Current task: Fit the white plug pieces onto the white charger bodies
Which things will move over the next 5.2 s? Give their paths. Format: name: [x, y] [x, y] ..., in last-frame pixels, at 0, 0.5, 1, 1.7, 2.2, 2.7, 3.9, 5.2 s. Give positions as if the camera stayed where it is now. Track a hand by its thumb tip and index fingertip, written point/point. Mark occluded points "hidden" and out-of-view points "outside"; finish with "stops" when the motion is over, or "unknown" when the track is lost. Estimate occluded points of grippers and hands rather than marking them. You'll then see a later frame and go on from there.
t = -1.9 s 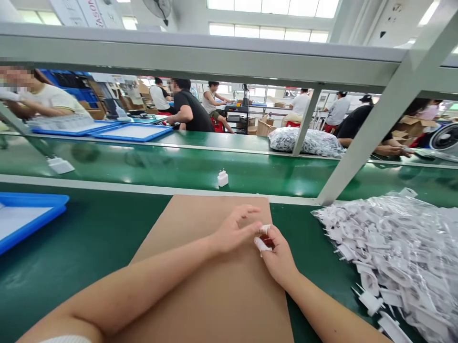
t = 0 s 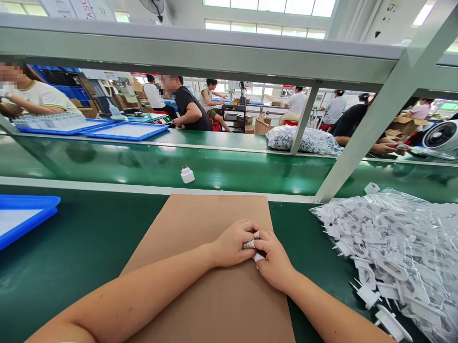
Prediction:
left hand: [255, 248]/[259, 251] [255, 248]/[260, 250] [255, 248]/[259, 251] [255, 247]/[260, 250] [255, 248]/[260, 250] [255, 248]/[259, 250] [255, 248]/[260, 250] [255, 239]/[254, 242]
right hand: [260, 258]/[247, 258] [260, 258]/[248, 257] [260, 257]/[248, 257] [259, 258]/[247, 256] [259, 259]/[246, 255] [259, 257]/[246, 256] [259, 257]/[246, 256] [282, 259]/[274, 245]

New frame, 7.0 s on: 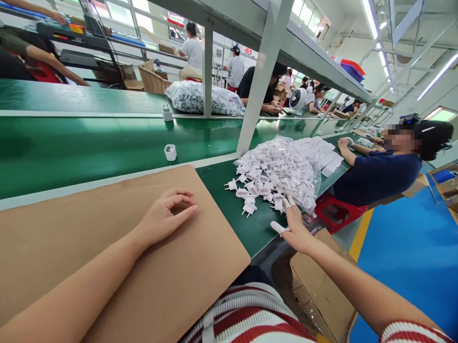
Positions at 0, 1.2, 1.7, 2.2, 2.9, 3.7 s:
white charger body: [170, 152] [140, 155] [169, 191] [181, 209] [167, 215] [168, 218]
white two-pin plug piece: hidden [215, 176] [212, 181] [203, 195] [184, 208] [182, 212]
left hand: [198, 206]/[194, 208] [152, 160]/[130, 144] [181, 192]/[167, 187] [193, 216]/[189, 210] [190, 216]/[185, 221] [190, 216]/[186, 221]
right hand: [275, 223]/[279, 200] [215, 178]/[206, 173] [208, 185]/[205, 179] [198, 193]/[202, 188] [187, 208]/[178, 208] [191, 207]/[185, 212]

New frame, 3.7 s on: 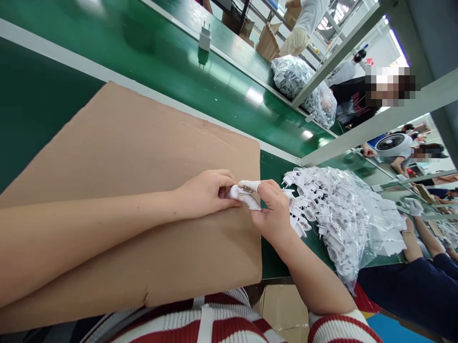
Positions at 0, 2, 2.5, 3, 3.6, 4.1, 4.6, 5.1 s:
white charger body: [234, 194] hidden hidden hidden hidden [95, 19] stops
white two-pin plug piece: [240, 191] hidden hidden hidden hidden outside stops
white charger body: hidden [330, 160] [330, 160] [330, 160] [311, 157] [282, 208] [252, 194] [250, 196]
white two-pin plug piece: hidden hidden [257, 187] [247, 202] [250, 192] [268, 186] [265, 182] [247, 187]
right hand: [249, 193]/[243, 194] [279, 188]/[280, 181] [255, 188]/[256, 177] [241, 204]/[240, 197] [251, 197]/[247, 187] [273, 191]/[265, 182] [264, 184]/[263, 171] [254, 197]/[244, 194]

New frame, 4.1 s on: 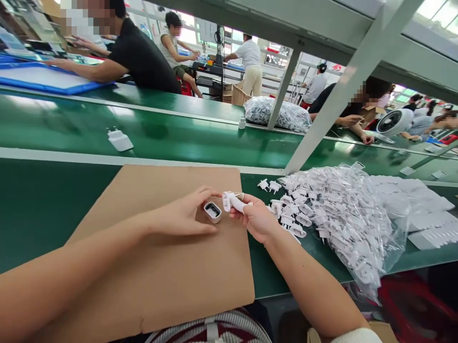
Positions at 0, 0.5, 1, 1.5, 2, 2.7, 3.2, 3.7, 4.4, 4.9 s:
white charger body: [213, 212] [201, 209] [203, 211] [201, 209] [202, 211] [206, 210] stops
white two-pin plug piece: [228, 200] [231, 198] [218, 207] [219, 205] [217, 208] stops
left hand: [219, 227]/[223, 201] [219, 222]/[223, 203] [221, 218]/[219, 216] [219, 218]/[219, 217] [218, 218]/[216, 219] [215, 214]/[227, 213] [214, 214]/[226, 211] [215, 211]/[225, 214] [213, 213]/[222, 218] [213, 213]/[222, 217]
right hand: [227, 203]/[230, 199] [228, 200]/[229, 190] [226, 214]/[216, 214] [227, 213]/[216, 212] [229, 213]/[219, 215] [228, 211]/[215, 194] [223, 209]/[213, 200] stops

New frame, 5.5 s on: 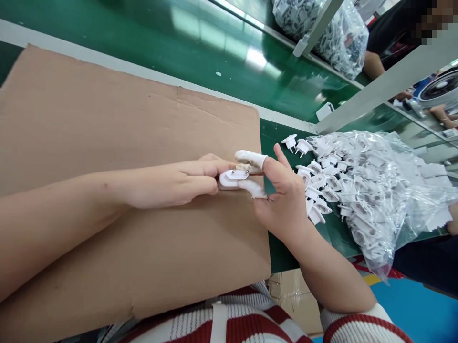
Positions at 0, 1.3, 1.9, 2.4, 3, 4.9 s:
left hand: [230, 187]/[241, 183] [230, 191]/[243, 188] [234, 188]/[242, 182] [237, 187]/[251, 172] [238, 191]/[247, 180] unknown
right hand: [252, 179]/[237, 165] [254, 177]/[242, 180] [249, 179]/[239, 181] [254, 182]/[243, 168] [251, 180]/[244, 166] unknown

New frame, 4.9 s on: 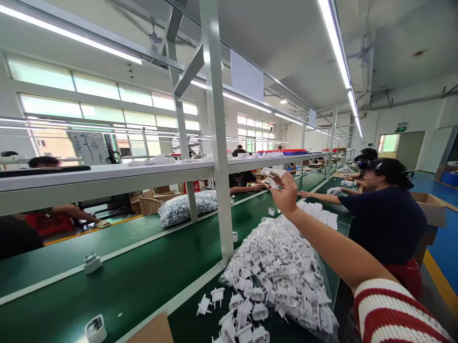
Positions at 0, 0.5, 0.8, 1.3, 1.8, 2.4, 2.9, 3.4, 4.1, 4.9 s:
white two-pin plug piece: [270, 179] [278, 184] [271, 191] [262, 174] hidden hidden hidden hidden hidden hidden
white charger body: [95, 330] [95, 330] [95, 330] outside outside outside outside outside hidden outside
white charger body: [234, 236] [234, 236] [234, 236] [234, 236] [234, 236] [234, 236] [177, 265] outside stops
white two-pin plug piece: [204, 305] [204, 305] [204, 305] [204, 305] [204, 305] [204, 305] [204, 305] [204, 305] [182, 311] outside
right hand: [268, 178]/[267, 174] [279, 193]/[276, 185] [275, 199]/[275, 188] [265, 174]/[265, 171] unknown

